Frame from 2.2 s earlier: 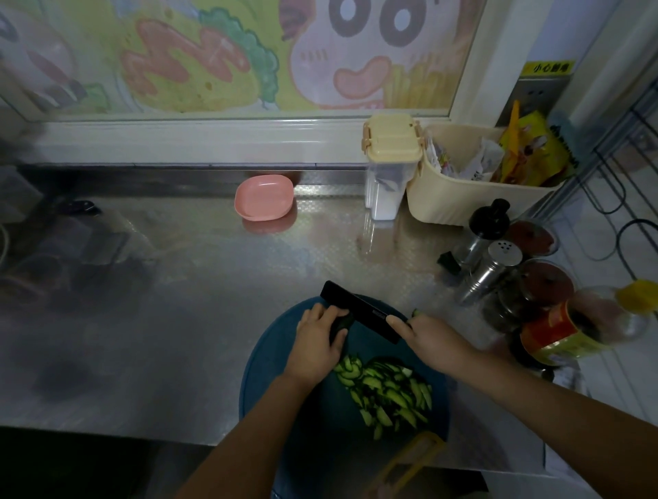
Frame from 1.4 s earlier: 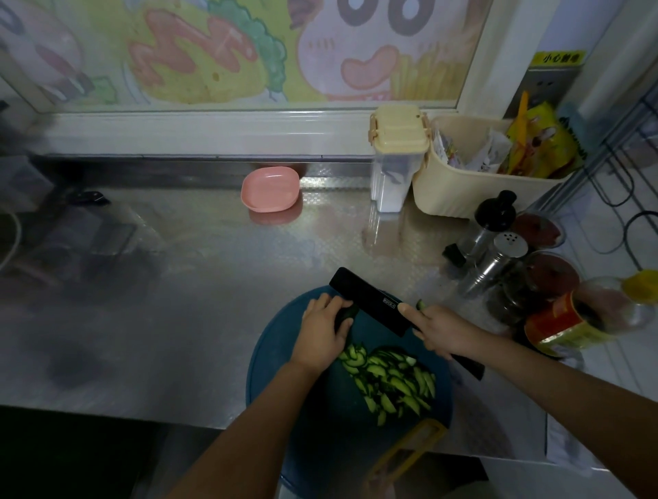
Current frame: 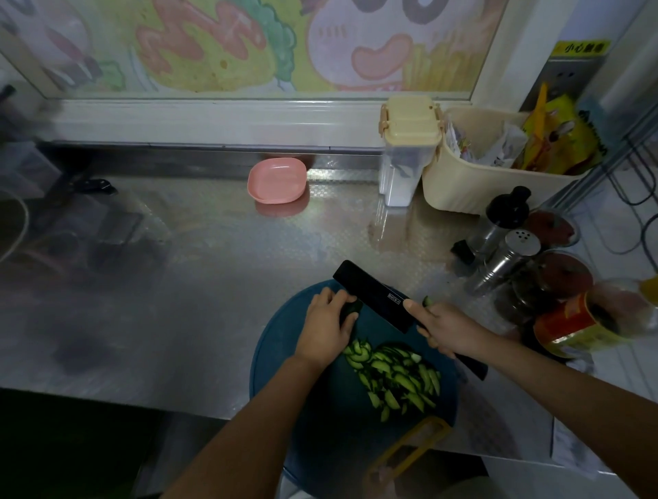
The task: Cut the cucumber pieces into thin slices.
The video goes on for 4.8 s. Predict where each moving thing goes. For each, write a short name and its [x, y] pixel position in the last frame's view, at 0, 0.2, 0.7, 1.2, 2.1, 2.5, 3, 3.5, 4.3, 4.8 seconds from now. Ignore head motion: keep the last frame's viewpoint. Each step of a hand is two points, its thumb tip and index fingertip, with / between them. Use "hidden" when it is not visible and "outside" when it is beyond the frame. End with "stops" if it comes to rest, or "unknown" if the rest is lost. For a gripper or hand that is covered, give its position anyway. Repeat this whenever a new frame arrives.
right hand: [404, 299]/[430, 335] [395, 299]/[421, 333] [406, 299]/[434, 333] [397, 298]/[426, 330] [402, 300]/[428, 334] [392, 298]/[416, 331] [406, 299]/[430, 332] [398, 296]/[424, 328] [400, 303]/[424, 337] [399, 301]/[422, 335]

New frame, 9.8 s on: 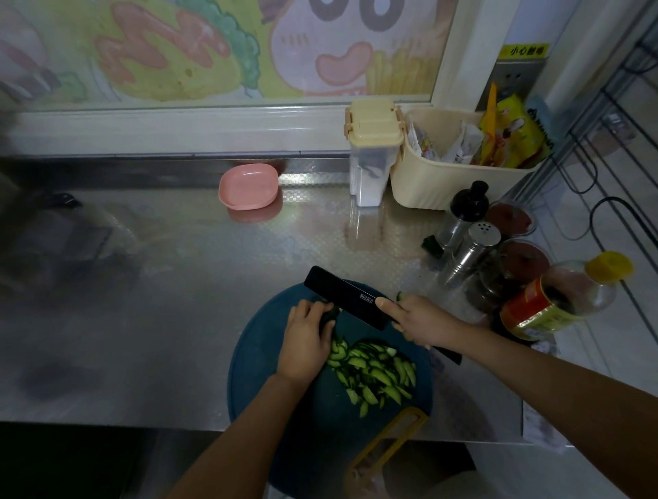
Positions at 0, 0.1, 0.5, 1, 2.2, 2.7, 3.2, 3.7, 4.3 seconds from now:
black kitchen knife: [355, 300] [354, 301] [342, 304] [350, 299] [348, 303] [344, 306] [342, 309] [351, 306] [346, 302]
right hand: [376, 298]/[401, 329] [375, 299]/[400, 332] [363, 299]/[390, 332] [371, 295]/[394, 327] [371, 302]/[396, 334] [365, 303]/[389, 335] [362, 304]/[390, 335] [372, 302]/[395, 338] [366, 299]/[393, 333]

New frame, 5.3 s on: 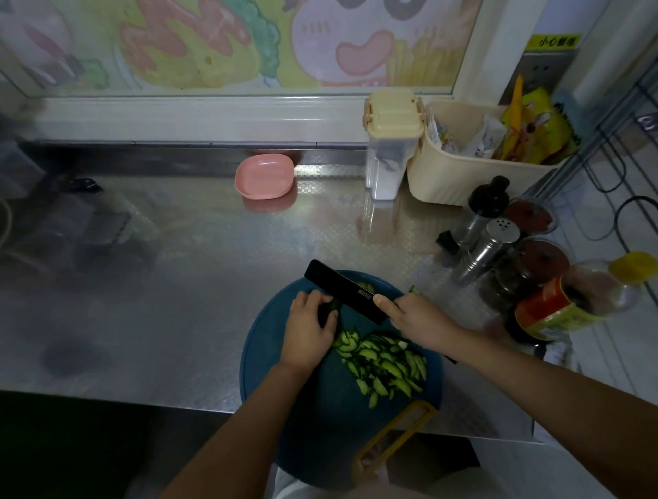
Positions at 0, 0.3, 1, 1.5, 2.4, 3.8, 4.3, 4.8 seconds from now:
dark green cucumber piece: [329, 309] [328, 309] [324, 310] [324, 311] [324, 313] [322, 314] [324, 324] [330, 310]
left hand: [335, 311]/[332, 301] [335, 312]/[332, 302] [332, 311]/[325, 308] [331, 311]/[329, 301] [330, 311]/[327, 306] [317, 324]/[331, 303] [335, 320]/[336, 318] [335, 315]/[335, 293]
right hand: [374, 294]/[401, 330] [360, 297]/[389, 328] [373, 295]/[401, 331] [364, 294]/[394, 327] stops

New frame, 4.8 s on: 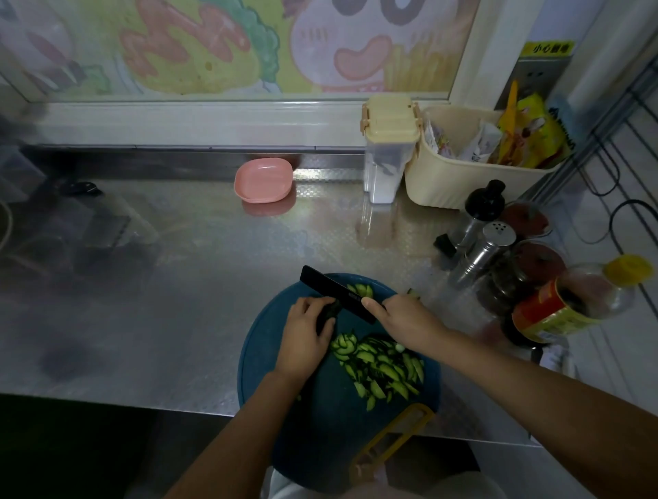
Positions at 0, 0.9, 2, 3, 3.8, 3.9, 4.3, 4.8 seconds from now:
right hand: [363, 296]/[391, 328] [360, 296]/[388, 327] [356, 298]/[384, 327] [375, 300]/[402, 335] [364, 300]/[391, 331] [368, 302]/[396, 332] [375, 305]/[402, 337] [373, 305]/[402, 338]

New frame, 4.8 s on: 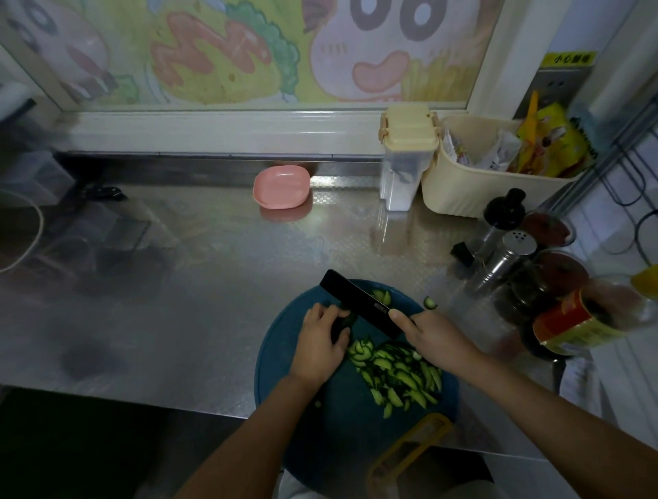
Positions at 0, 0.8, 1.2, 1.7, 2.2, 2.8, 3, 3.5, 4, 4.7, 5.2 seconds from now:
black kitchen knife: [368, 307] [361, 308] [367, 307] [362, 305] [349, 305] [365, 307] [364, 307] [348, 308] [360, 309] [363, 311] [349, 311]
right hand: [390, 311]/[420, 345] [381, 309]/[411, 339] [389, 310]/[420, 342] [384, 306]/[413, 336] [367, 304]/[397, 334] [386, 306]/[410, 339] [383, 305]/[409, 338] [369, 307]/[399, 336] [381, 310]/[413, 339] [385, 310]/[415, 341] [367, 309]/[396, 334]

